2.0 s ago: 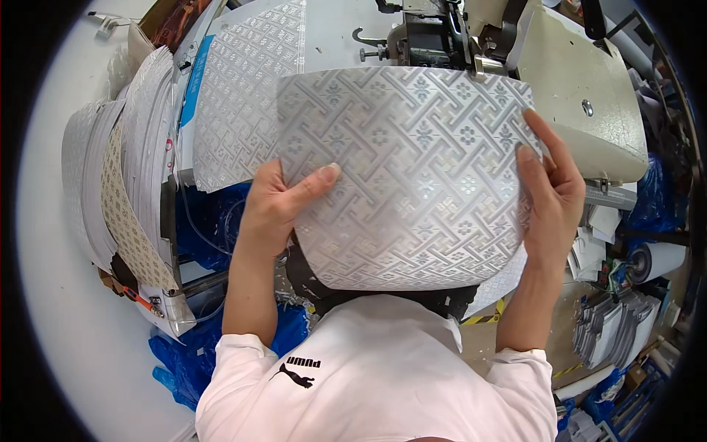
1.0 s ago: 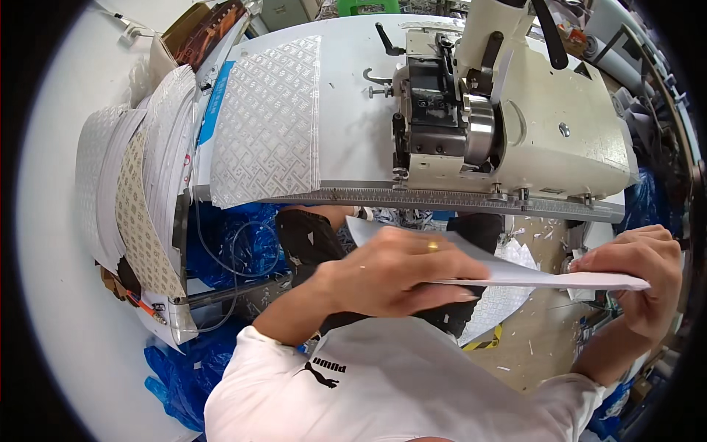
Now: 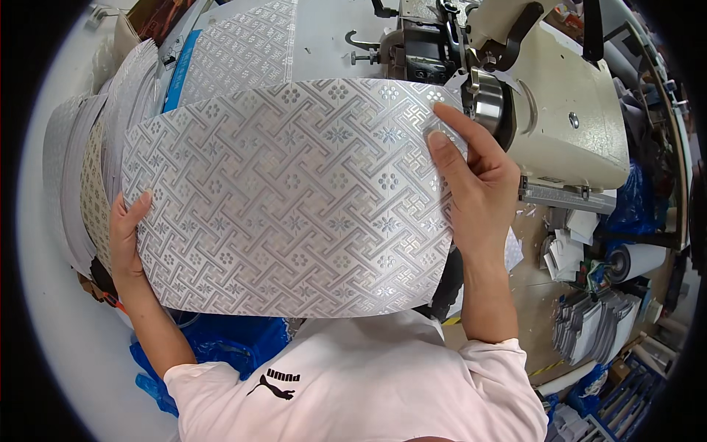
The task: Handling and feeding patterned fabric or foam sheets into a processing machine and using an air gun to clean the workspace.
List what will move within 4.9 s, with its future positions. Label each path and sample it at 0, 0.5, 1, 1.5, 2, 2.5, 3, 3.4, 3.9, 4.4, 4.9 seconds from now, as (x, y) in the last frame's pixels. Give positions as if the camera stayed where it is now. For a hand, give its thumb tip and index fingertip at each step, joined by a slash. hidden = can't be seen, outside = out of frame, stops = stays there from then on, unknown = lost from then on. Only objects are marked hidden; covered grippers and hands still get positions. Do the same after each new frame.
silver patterned sheet: (289, 197) (277, 206) (296, 187) (395, 195) (520, 195) (541, 237) (346, 189) (341, 179) (346, 166) (460, 173) (572, 207)
left hand: (148, 194)/(158, 178) (131, 231)/(133, 213) (139, 184)/(146, 167) (242, 179)/(245, 152) (453, 180)/(453, 169) (507, 257)/(514, 231) (233, 224)/(233, 193) (244, 161)/(249, 146) (250, 144)/(255, 131) (393, 151)/(390, 144) (543, 213)/(543, 198)
right hand: (434, 139)/(438, 114) (395, 158)/(397, 117) (449, 132)/(450, 108) (567, 155)/(567, 133) (642, 179)/(641, 164) (609, 221)/(631, 164) (451, 188)/(454, 158) (435, 150)/(443, 116) (441, 134)/(448, 107) (560, 148)/(560, 125) (644, 200)/(671, 179)

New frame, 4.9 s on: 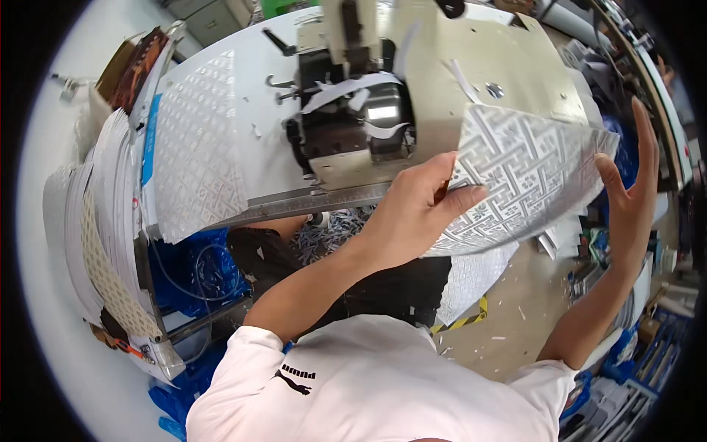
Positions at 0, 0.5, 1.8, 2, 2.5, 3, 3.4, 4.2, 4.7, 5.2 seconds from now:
silver patterned sheet: (525, 177) (556, 256) (482, 243) stops
silver patterned sheet: (199, 149) (199, 149) (251, 222) (250, 197) (285, 223) (274, 223) (284, 216) (507, 162) (434, 277) (297, 234)
left hand: (476, 194)/(478, 177) (238, 215)/(229, 181) (279, 342)/(277, 319) (181, 261)/(166, 246) (220, 257)/(219, 235) (207, 253)/(209, 231) (214, 242)/(217, 221) (455, 206)/(463, 192) (361, 300)/(372, 282) (167, 293)/(166, 269)
right hand: (605, 142)/(631, 104) (592, 331)/(594, 327) (280, 211)/(277, 191) (309, 235)/(299, 201) (348, 191)/(370, 133) (341, 178)/(342, 143) (355, 161)/(356, 128) (599, 129)/(599, 102) (551, 277)/(545, 221) (396, 162)/(403, 133)

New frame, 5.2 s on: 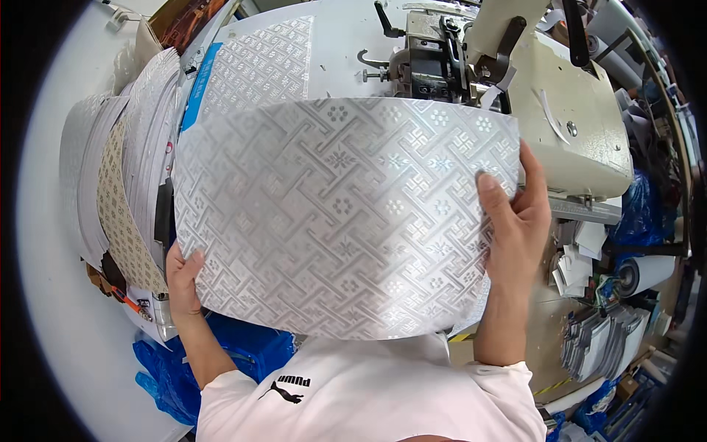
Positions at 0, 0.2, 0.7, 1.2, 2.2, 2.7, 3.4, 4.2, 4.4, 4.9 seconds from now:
silver patterned sheet: (345, 219) (310, 214) (308, 204) (370, 209) (579, 226) (430, 249) (345, 196) (383, 182) (442, 185) (572, 191)
left hand: (191, 251)/(193, 225) (179, 246)/(183, 226) (170, 239)/(171, 218) (212, 240)/(214, 214) (501, 258)/(497, 255) (333, 270)/(332, 232) (247, 179)/(253, 162) (299, 162)/(302, 149) (375, 166)/(377, 157) (527, 193)/(523, 184)
right hand: (489, 177)/(494, 151) (439, 162)/(450, 129) (440, 159)/(444, 132) (517, 162)/(518, 140) (667, 225)/(671, 206) (517, 249)/(521, 208) (440, 158)/(443, 134) (494, 146)/(491, 129) (550, 152)/(547, 134) (650, 196)/(649, 176)

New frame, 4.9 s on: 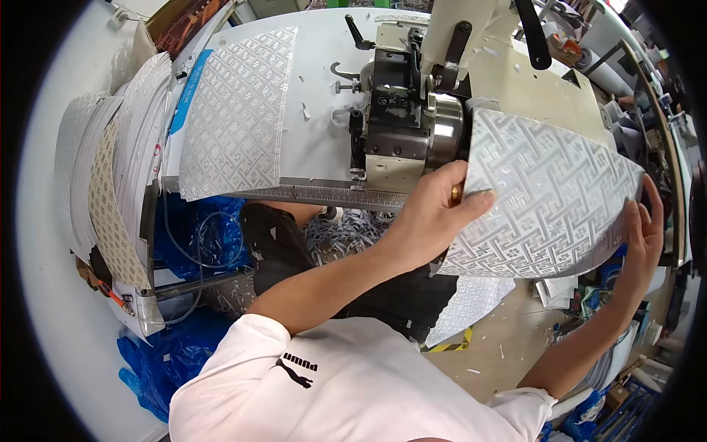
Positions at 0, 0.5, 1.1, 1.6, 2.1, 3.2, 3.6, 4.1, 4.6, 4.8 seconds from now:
silver patterned sheet: (547, 199) (556, 298) (437, 312) stops
silver patterned sheet: (236, 114) (236, 114) (236, 114) (213, 126) (288, 209) (323, 201) (440, 204) (542, 236) (413, 252) (309, 215)
left hand: (491, 200)/(489, 191) (384, 251)/(399, 228) (249, 177)/(252, 150) (205, 194)/(205, 191) (251, 272)/(240, 248) (253, 197)/(257, 182) (380, 208)/(387, 198) (497, 256)/(504, 238) (246, 258)/(250, 243) (181, 242)/(183, 220)
right hand: (630, 202)/(630, 182) (594, 351)/(595, 346) (463, 351)/(455, 353) (458, 279)/(449, 270) (347, 218)/(349, 188) (423, 188)/(433, 157) (545, 203)/(549, 176) (637, 228)/(663, 186) (556, 237)/(555, 222) (463, 199)/(472, 176)

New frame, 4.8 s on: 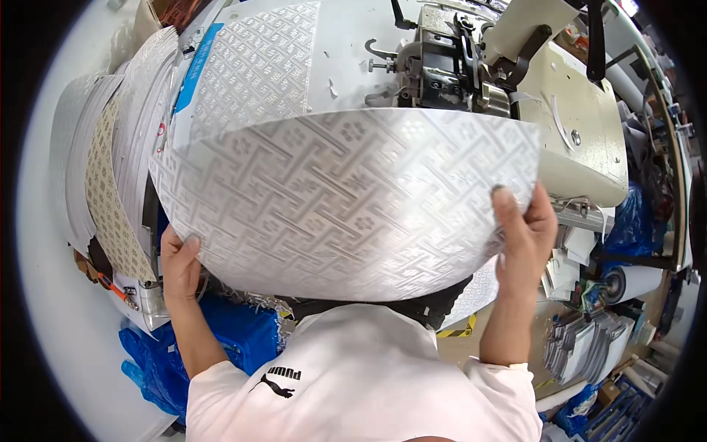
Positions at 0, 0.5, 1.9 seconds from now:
silver patterned sheet: (348, 202) (309, 189) (572, 220)
left hand: (191, 229)/(193, 204) (158, 187)/(166, 169) (499, 219)/(504, 203)
right hand: (506, 194)/(512, 170) (446, 160)/(456, 129) (664, 230)/(668, 210)

